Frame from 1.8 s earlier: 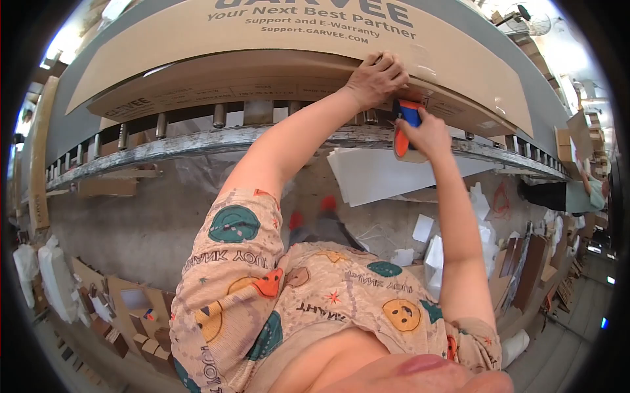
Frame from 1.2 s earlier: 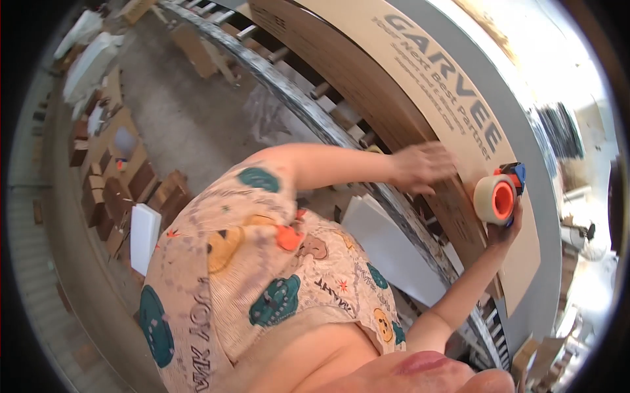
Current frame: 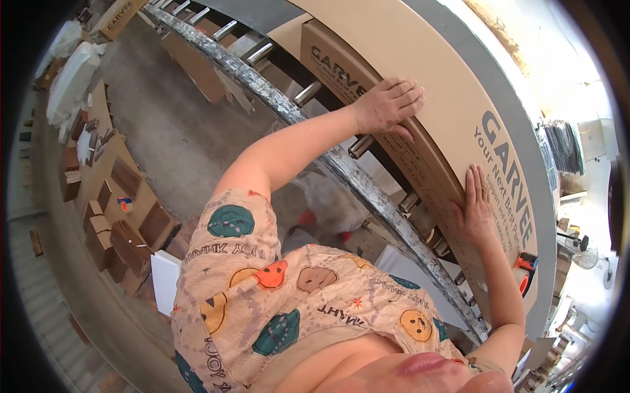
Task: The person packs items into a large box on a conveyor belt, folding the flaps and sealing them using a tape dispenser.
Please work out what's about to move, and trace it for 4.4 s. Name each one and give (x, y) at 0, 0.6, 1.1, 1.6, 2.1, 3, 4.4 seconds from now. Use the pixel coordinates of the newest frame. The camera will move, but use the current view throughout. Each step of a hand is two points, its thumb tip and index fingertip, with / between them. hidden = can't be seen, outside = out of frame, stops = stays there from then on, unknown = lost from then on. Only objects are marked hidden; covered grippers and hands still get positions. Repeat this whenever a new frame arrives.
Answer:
long GARVEE cardboard box: (472, 187) (472, 187) (459, 173) (470, 170) (384, 73) stops
blue and orange tape dispenser: (526, 273) (526, 273) (526, 273) (526, 273) (526, 273) (487, 140) (253, 58)
left hand: (409, 139)/(424, 103) (400, 133)/(402, 98) (439, 125)/(421, 123) (438, 135)/(427, 118) (412, 165)/(435, 130) (424, 155)/(443, 142) (287, 26)/(294, 6)
right hand: (457, 201)/(470, 169) (341, 29)/(340, 14) (483, 93)/(486, 95) (467, 82)/(469, 92) (536, 225)/(547, 216) (506, 130)/(503, 137) (271, 66)/(295, 58)

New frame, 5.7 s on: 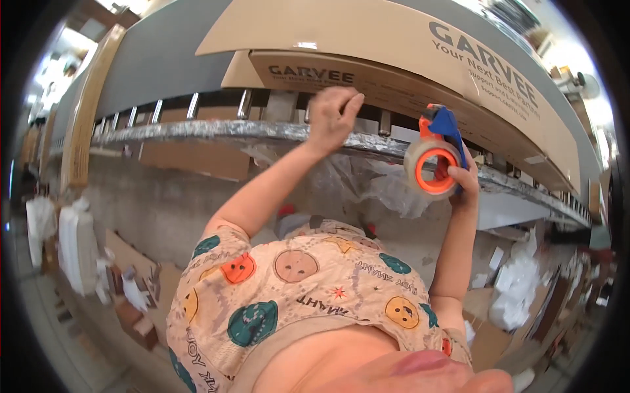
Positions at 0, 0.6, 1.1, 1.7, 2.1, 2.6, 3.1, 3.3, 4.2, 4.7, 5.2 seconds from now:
blue and orange tape dispenser: (437, 152) (452, 155) (435, 128) (310, 56) (312, 57) (492, 123) (576, 196) (575, 195) (562, 149) (550, 126) (550, 126)
left hand: (361, 103)/(357, 91) (414, 104)/(431, 119) (368, 78)/(405, 91) (226, 47)/(211, 51) (233, 48)/(196, 55) (247, 44)/(217, 58) (507, 124)/(510, 107) (540, 164)/(546, 145) (540, 176)/(547, 163) (417, 67)/(379, 60) (434, 74)/(392, 88)
right hand: (446, 167)/(440, 129) (447, 175)/(458, 141) (450, 149)/(438, 113) (333, 75)/(307, 50) (279, 72)/(266, 56) (498, 155)/(487, 132) (567, 208)/(570, 191) (567, 208)/(569, 188) (565, 136)/(556, 130) (543, 111)/(540, 102) (536, 94)/(531, 94)

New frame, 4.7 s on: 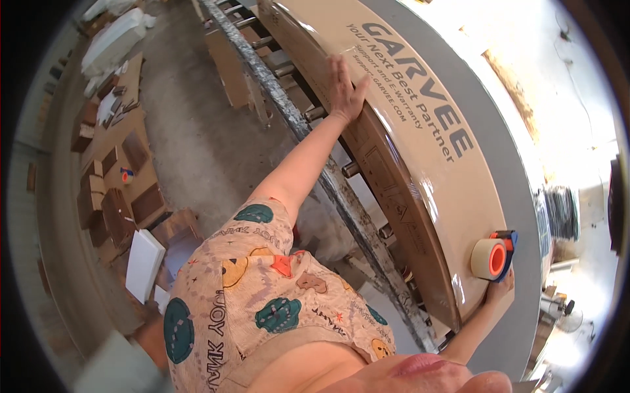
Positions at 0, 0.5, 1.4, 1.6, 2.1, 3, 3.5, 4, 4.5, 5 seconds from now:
long GARVEE cardboard box: (394, 108) (392, 100) (354, 241) (344, 166) stops
blue and orange tape dispenser: (494, 255) (494, 255) (494, 255) (494, 255) (494, 255) (494, 255) (385, 113) (431, 192) (383, 251) (368, 260)
left hand: (370, 82)/(343, 58) (383, 98)/(340, 85) (318, 292)/(329, 230) (291, 258)/(306, 219) (301, 233)/(307, 225) (307, 229)/(309, 190) (336, 236)/(340, 197) (344, 237)/(348, 202) (332, 239)/(333, 212) (339, 235)/(361, 196)
right hand: (503, 265)/(507, 257) (510, 247)/(506, 248) (397, 255)/(432, 237) (375, 263)/(386, 227) (359, 242)/(355, 225) (353, 230)/(337, 235) (367, 121)/(375, 155) (423, 211)/(415, 203) (347, 284)/(371, 259) (367, 271)/(370, 262)

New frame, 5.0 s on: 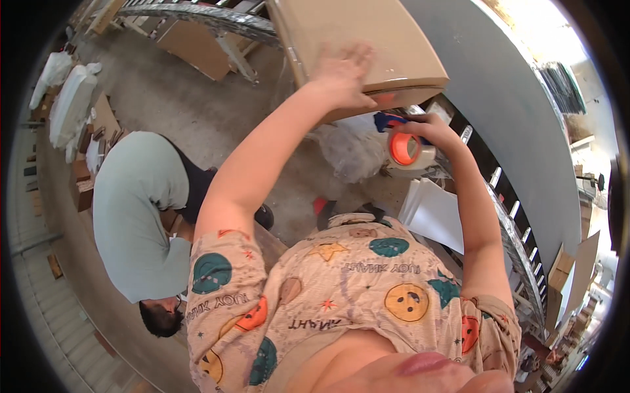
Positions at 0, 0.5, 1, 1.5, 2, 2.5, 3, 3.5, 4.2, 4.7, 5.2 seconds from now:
long GARVEE cardboard box: (349, 34) (349, 34) (349, 34) (349, 34) outside outside outside outside outside outside outside
blue and orange tape dispenser: (404, 140) (439, 71) (482, 77) (362, 98) (400, 122) (460, 70) (404, 44) (369, 69) (336, 88) (352, 42) outside
left hand: (367, 96)/(370, 51) (270, 65)/(277, 60) (366, 41)/(362, 38) (401, 38)/(404, 20) (400, 87)/(411, 73) (423, 23)/(403, 18) (370, 9)/(370, 5) (396, 19)/(387, 16) (383, 93)/(392, 99) (280, 18)/(277, 10) outside
right hand: (410, 126)/(407, 124) (455, 62)/(440, 67) (496, 75)/(484, 74) (384, 96)/(386, 89) (405, 120)/(397, 112) (468, 69)/(456, 69) (401, 37)/(391, 42) (383, 80)/(375, 79) (347, 87)/(349, 84) (370, 47)/(367, 40) outside

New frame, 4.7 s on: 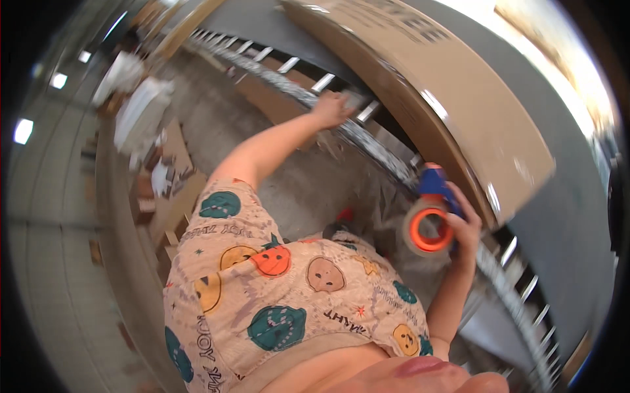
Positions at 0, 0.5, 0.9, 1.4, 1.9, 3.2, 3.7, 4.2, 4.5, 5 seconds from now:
long GARVEE cardboard box: (413, 69) (413, 69) (424, 70) (379, 85) (384, 44) (294, 21) (194, 69) stops
blue and orange tape dispenser: (431, 213) (475, 84) (504, 134) (472, 118) (522, 48) outside outside hidden hidden hidden
left hand: (351, 110)/(347, 96) (346, 9)/outside outside (242, 8)/(249, 11) (187, 59)/(191, 63) (231, 29)/(238, 32) (201, 78)/(205, 66) (207, 107)/(199, 95) (200, 103)/(193, 97) (192, 116)/(194, 98)
right hand: (449, 216)/(448, 186) (519, 93)/(510, 97) (507, 213)/(523, 221) (486, 181)/(501, 186) (553, 75)/(553, 74) (194, 84)/(201, 64) (208, 128)/(206, 98) (201, 134)/(195, 106) (181, 164)/(186, 162) (190, 133)/(196, 134)

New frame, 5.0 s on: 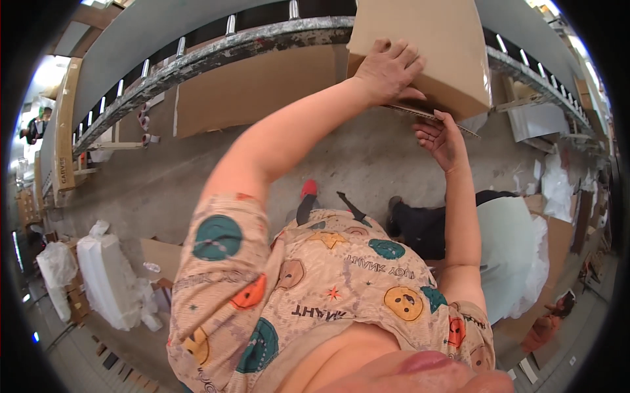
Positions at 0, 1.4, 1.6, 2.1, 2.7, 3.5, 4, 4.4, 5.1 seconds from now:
blue and orange tape dispenser: hidden outside outside (459, 169) (381, 156) (476, 104) (475, 145) (417, 139) (344, 173)
left hand: (414, 92)/(422, 62) (400, 83)/(419, 66) (408, 96)/(422, 75) (393, 91)/(412, 60) (369, 85)/(384, 51) (273, 31)/(286, 32) (339, 47)/(349, 47) (403, 64)/(415, 47) (384, 122)/(421, 117)
right hand: (437, 111)/(421, 116) outside (461, 3)/(458, 5) (480, 166)/(473, 154) (371, 157)/(399, 133) (493, 108)/(476, 101) (497, 153)/(486, 145) (435, 153)/(434, 138) (355, 165)/(357, 150)

